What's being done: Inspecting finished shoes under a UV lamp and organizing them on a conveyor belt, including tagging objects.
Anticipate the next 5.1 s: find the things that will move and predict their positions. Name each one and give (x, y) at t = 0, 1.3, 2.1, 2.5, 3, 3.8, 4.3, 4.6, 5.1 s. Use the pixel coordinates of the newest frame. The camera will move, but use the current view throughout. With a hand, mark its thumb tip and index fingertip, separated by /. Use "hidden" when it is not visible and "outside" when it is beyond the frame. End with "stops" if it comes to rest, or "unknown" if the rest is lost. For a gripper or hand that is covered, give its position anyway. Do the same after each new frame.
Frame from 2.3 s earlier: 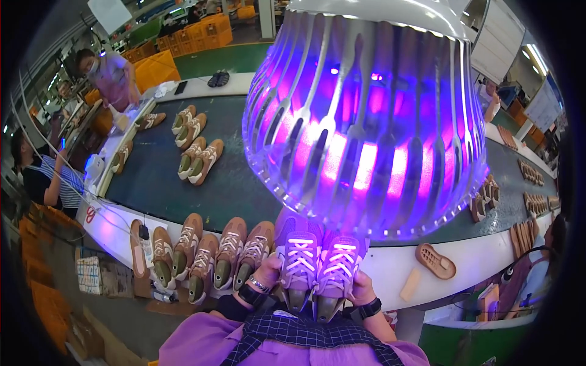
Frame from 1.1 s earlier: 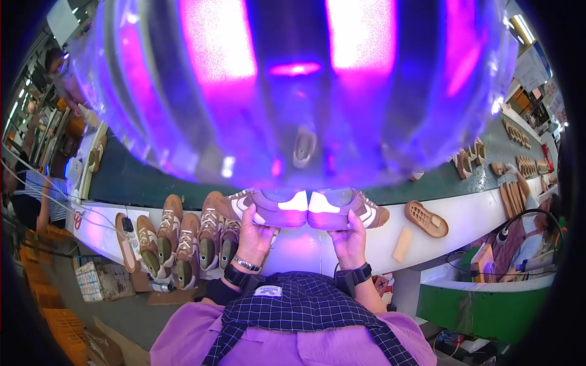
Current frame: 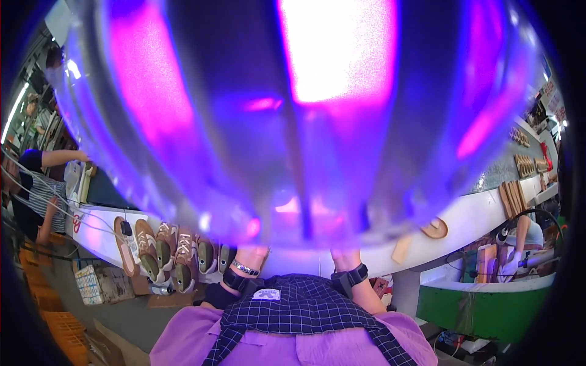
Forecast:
brown sneaker with white stripes: hidden (249, 222) (237, 229) (266, 218) (268, 214) (255, 206) stops
brown sneaker with white stripes: hidden (376, 226) (383, 238) stops
brown sneaker with white stripes: (296, 148) (296, 148) (298, 148) (330, 209) (317, 209) (330, 202) (341, 210) stops
left hand: (248, 210)/(259, 204) (232, 221)/(247, 214) (219, 239)/(232, 225) (243, 232)/(263, 215) (248, 234)/(274, 213) (241, 216)/(253, 198) (238, 212)/(248, 204) stops
right hand: (346, 216)/(339, 208) (376, 223)/(380, 212) (305, 159)/(304, 158) (343, 237)/(328, 212) (332, 259)/(341, 210) (343, 200)/(328, 191) (349, 212)/(342, 202) stops

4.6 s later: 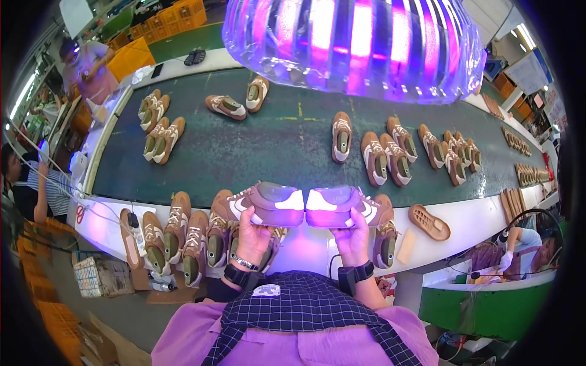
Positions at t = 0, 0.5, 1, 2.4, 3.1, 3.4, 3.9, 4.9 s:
brown sneaker with white stripes: (263, 205) (263, 205) (258, 206) (216, 154) stops
brown sneaker with white stripes: (348, 207) (349, 209) (354, 208) (304, 96) (310, 92) (310, 92) hidden hidden
brown sneaker with white stripes: (341, 136) (341, 136) (341, 136) (343, 125) (331, 145) (337, 190) (351, 205) (328, 193)
brown sneaker with white stripes: (273, 245) (273, 245) (273, 245) (273, 245) (275, 231) (278, 232) (299, 199) (277, 204)
left hand: (251, 206)/(259, 200) (253, 207)/(261, 201) (253, 206)/(260, 200) (248, 228)/(250, 224) (272, 271)/(253, 246) (271, 256)/(263, 236) (287, 245)/(278, 204) (256, 217)/(276, 199)
right hand: (355, 209)/(348, 200) (354, 211)/(347, 202) (355, 211)/(349, 208) (325, 122)/(332, 125) (327, 157)/(327, 156) (343, 208)/(334, 197) (361, 250)/(353, 211) (334, 252)/(343, 202)

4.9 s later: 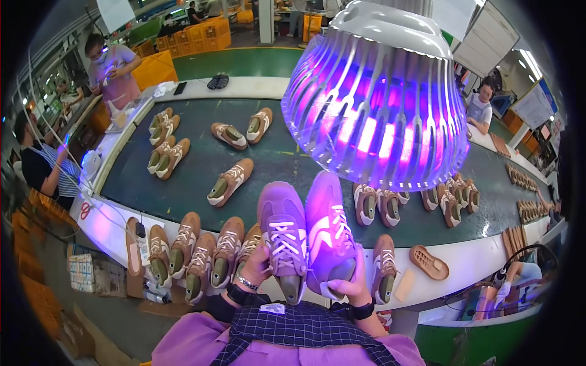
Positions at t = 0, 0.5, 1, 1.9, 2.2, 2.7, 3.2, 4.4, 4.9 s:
brown sneaker with white stripes: (330, 234) (318, 249) (359, 235) (351, 239) (351, 239) (353, 240) (352, 239) (359, 244) (347, 260)
brown sneaker with white stripes: (283, 238) (280, 250) (274, 227) (274, 232) (273, 233) (270, 232) (271, 231) (265, 235) (274, 229)
left hand: (263, 247)/(282, 233) (262, 247)/(279, 244) (260, 222)/(268, 211) (259, 231)/(265, 223) (260, 232)/(265, 224) (259, 231)/(264, 224) (259, 232)/(265, 224) (258, 233)/(261, 225) (262, 222)/(275, 219)
right hand: (330, 285)/(343, 241) (329, 254)/(311, 245) (367, 236)/(363, 221) (361, 243)/(357, 234) (360, 243)/(355, 236) (360, 244)/(354, 235) (360, 242)/(355, 234) (359, 243)/(361, 237) (358, 257)/(345, 252)

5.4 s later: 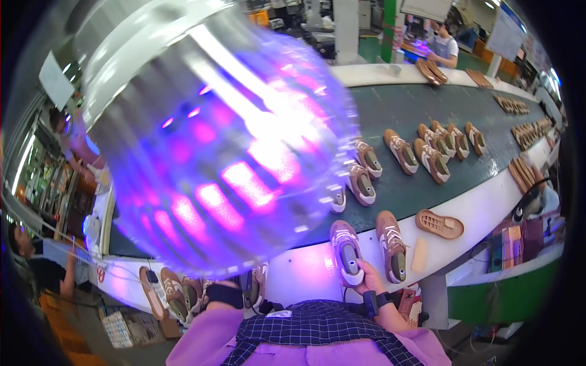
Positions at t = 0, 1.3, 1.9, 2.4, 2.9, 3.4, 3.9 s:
brown sneaker with white stripes: (391, 245) (391, 245) (395, 240) (338, 242) (304, 235) (324, 268) (361, 218)
brown sneaker with white stripes: (346, 252) (291, 139) stops
brown sneaker with white stripes: (338, 199) (332, 208) (278, 254) (282, 259) (262, 255) (286, 272) (269, 239)
left hand: (229, 225)/(230, 224) (287, 248)/(295, 246) (261, 252)/(276, 242) (264, 252)/(279, 243) (255, 252)/(272, 242) (273, 250)/(290, 245) (259, 233)/(267, 221)
right hand: (361, 258)/(348, 259) (325, 231)/(322, 217) (392, 260)/(406, 243) (350, 268)/(346, 229) (327, 279)/(321, 233) (335, 240)/(319, 243) (373, 215)/(362, 204)

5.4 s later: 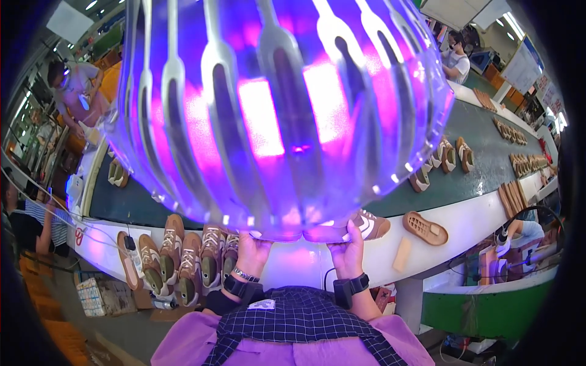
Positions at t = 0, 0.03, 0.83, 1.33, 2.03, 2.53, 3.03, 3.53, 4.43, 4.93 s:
brown sneaker with white stripes: (351, 228) (351, 228) (380, 241) (396, 233) stops
brown sneaker with white stripes: (267, 232) (267, 232) (276, 239) (268, 249) (275, 259) (283, 267) stops
brown sneaker with white stripes: (345, 174) (345, 174) (345, 174) (345, 174) (337, 191) (306, 211) (308, 216) (297, 243) (292, 242) (275, 230)
brown sneaker with white stripes: (351, 147) (351, 147) (351, 147) (351, 147) (351, 147) (338, 142) (368, 189) (348, 231) (339, 236) (361, 223)
left hand: (247, 218)/(258, 210) (247, 217)/(258, 210) (263, 234)/(281, 233) (247, 255)/(255, 253) (283, 212)/(294, 210) (261, 229)/(282, 229) (264, 222)/(299, 223) (265, 238)/(302, 235) (266, 237)/(286, 224) (251, 222)/(264, 209)
right hand: (353, 221)/(346, 219) (353, 221)/(346, 219) (393, 242)/(381, 238) (356, 209)/(366, 199) (328, 223)/(316, 212) (332, 161)/(343, 154) (377, 223)/(357, 201) (365, 269)/(356, 218) (354, 237)/(330, 216) (373, 218)/(362, 205)

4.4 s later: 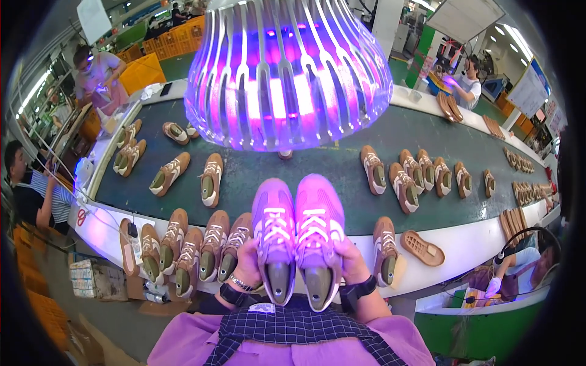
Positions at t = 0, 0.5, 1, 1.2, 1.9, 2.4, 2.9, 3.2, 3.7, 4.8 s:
brown sneaker with white stripes: (275, 238) (262, 227) (265, 227) (265, 226) (264, 227) (264, 227) (264, 228) (264, 228) (262, 227) (282, 241)
brown sneaker with white stripes: (319, 238) (344, 231) (345, 233) (345, 233) (344, 234) (345, 234) (345, 233) (345, 233) (346, 232) (365, 261)
left hand: (256, 236)/(277, 227) (245, 221)/(258, 212) (246, 222)/(259, 214) (247, 223)/(260, 215) (247, 224)/(259, 216) (248, 223)/(260, 216) (248, 224)/(259, 218) (248, 224)/(260, 218) (245, 222)/(258, 216) (273, 232)/(296, 236)
right hand: (336, 243)/(317, 223) (359, 229)/(351, 217) (358, 235)/(352, 225) stops

